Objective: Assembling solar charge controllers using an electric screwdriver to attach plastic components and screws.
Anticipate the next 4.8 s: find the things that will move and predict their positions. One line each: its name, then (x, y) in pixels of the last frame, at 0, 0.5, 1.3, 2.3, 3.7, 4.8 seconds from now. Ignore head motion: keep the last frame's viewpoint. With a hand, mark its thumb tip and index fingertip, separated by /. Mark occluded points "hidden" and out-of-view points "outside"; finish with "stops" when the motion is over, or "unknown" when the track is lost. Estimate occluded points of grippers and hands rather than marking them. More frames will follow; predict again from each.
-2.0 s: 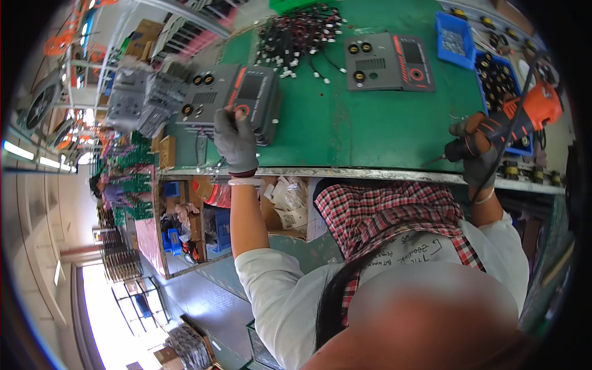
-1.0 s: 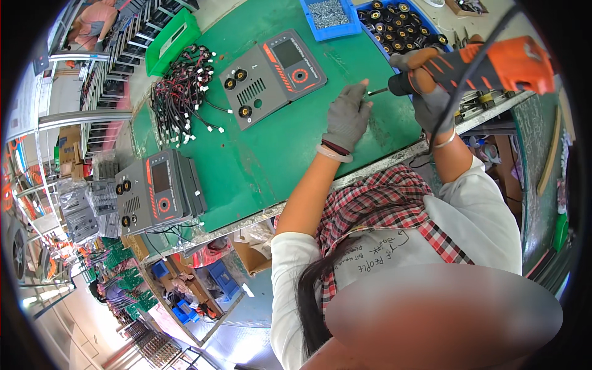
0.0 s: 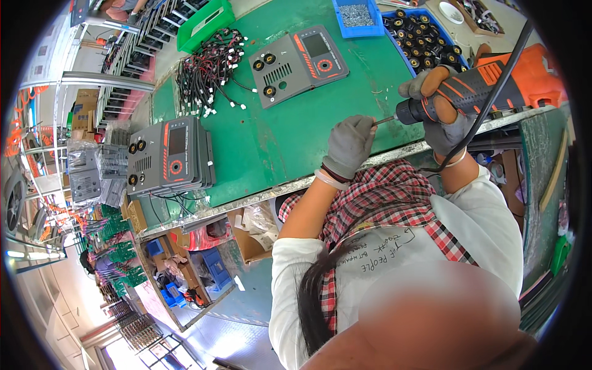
orange electric screwdriver: (486, 88) (476, 81) (480, 85) (360, 86) (347, 86) (326, 103)
gray controller front panel: (298, 66) (298, 66) (320, 147) (329, 148) (334, 145) (335, 172)
round socket with wire lead: hidden hidden hidden (222, 54) (256, 198) hidden
left hand: (377, 126)/(371, 125) (329, 108)/(306, 92) (289, 179)/(281, 161) (232, 50)/(225, 48) (257, 207)/(252, 182) (310, 197)/(316, 184)
right hand: (440, 102)/(426, 88) (432, 95)/(423, 82) (478, 95)/(466, 52) (353, 98)/(341, 104) (344, 91)/(333, 98) (327, 108)/(319, 111)

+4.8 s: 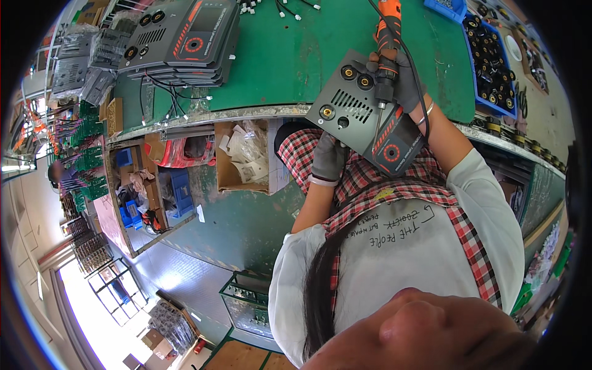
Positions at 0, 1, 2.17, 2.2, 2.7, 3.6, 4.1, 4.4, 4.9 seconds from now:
orange electric screwdriver: (388, 46) (403, 33) (473, 41) (486, 42) (511, 53) (497, 93) (482, 87) (470, 69) (414, 57)
left hand: (330, 131)/(339, 120) (336, 130)/(342, 108) (338, 125)/(341, 116) (339, 125)/(339, 118) (333, 118)/(328, 117) (380, 133)/(374, 130) (355, 135)/(343, 137) (342, 132)/(351, 124) (343, 129)/(353, 118)
right hand: (387, 51)/(375, 51) (382, 49)/(373, 43) (391, 60)/(393, 51) (416, 48)/(415, 42) (468, 41)/(474, 39) (432, 120)/(431, 103) (421, 107)/(418, 90) (400, 92)/(402, 83) (338, 106)/(340, 100)

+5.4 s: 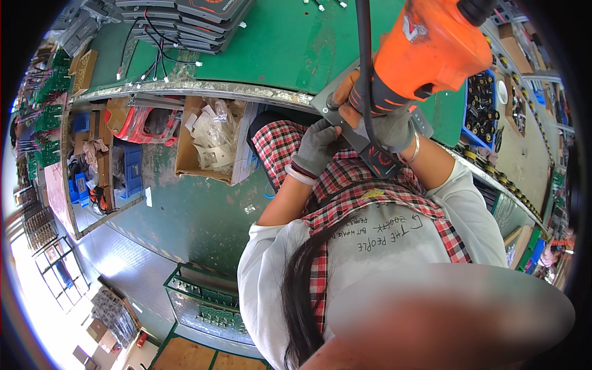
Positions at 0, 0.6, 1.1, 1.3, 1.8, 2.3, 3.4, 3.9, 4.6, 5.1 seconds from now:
orange electric screwdriver: (412, 60) (522, 169) (489, 127) (484, 129) (467, 109) (476, 108) stops
gray controller front panel: (363, 122) (337, 127) (278, 130) (332, 84) (372, 53) (385, 61) (542, 147) (532, 232) (503, 213) (517, 226)
long wooden strip: hidden hidden (497, 241) (497, 241) (497, 241) (497, 241) (490, 231) (465, 230) (460, 233) (461, 245)
round socket with wire lead: (328, 123) (301, 130) (226, 139) (278, 78) hidden hidden hidden hidden hidden hidden
left hand: (335, 129)/(344, 120) (301, 138)/(303, 115) (220, 152)/(220, 121) (267, 91)/(273, 73) (316, 46)/(319, 45) (336, 21)/(340, 26) unknown
right hand: (344, 104)/(340, 97) (488, 131)/(486, 115) (488, 138)/(505, 127) (491, 137)/(497, 122) (472, 108)/(469, 99) (467, 165)/(473, 148) (469, 262)/(472, 263) (447, 285)/(456, 279) (444, 286)/(456, 282) (466, 276)/(475, 273)

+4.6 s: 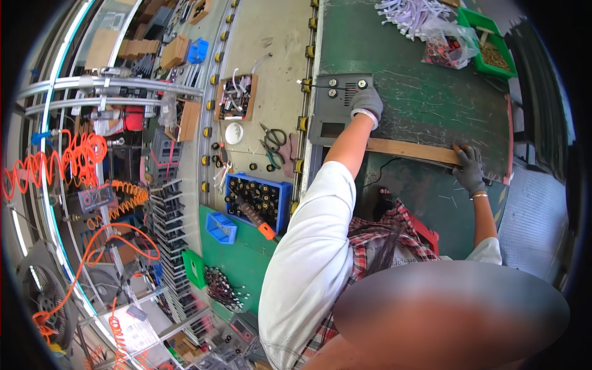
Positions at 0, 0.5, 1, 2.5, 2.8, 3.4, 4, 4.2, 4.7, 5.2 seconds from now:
gray controller front panel: (242, 328) (242, 328) (242, 328) (224, 270) (235, 246) (242, 237) (243, 231) (239, 225) (400, 159) (409, 113)
bunch of gray controller panels: hidden hidden hidden (233, 355) (249, 333) (248, 328) (236, 319) (219, 313) (203, 268) (275, 172)
long wooden strip: (393, 148) (405, 147) hidden hidden hidden hidden hidden hidden (372, 171) (372, 171)
left hand: (373, 98)/(369, 98) (367, 131)/(361, 127) (256, 294)/(252, 299) (236, 319)/(223, 317) (258, 338)/(263, 344) (250, 334)/(260, 337) (237, 320)/(242, 324) (226, 318)/(226, 320) (198, 290)/(196, 277) (254, 198)/(244, 197)
right hand: (458, 167)/(456, 145) (441, 143)/(437, 124) (371, 68)/(369, 60) (245, 264)/(239, 256) (259, 227)/(251, 218) (272, 216)/(264, 213) (274, 212)/(266, 204) (282, 212)/(277, 208) (440, 199)/(454, 152) (437, 137)/(439, 111)

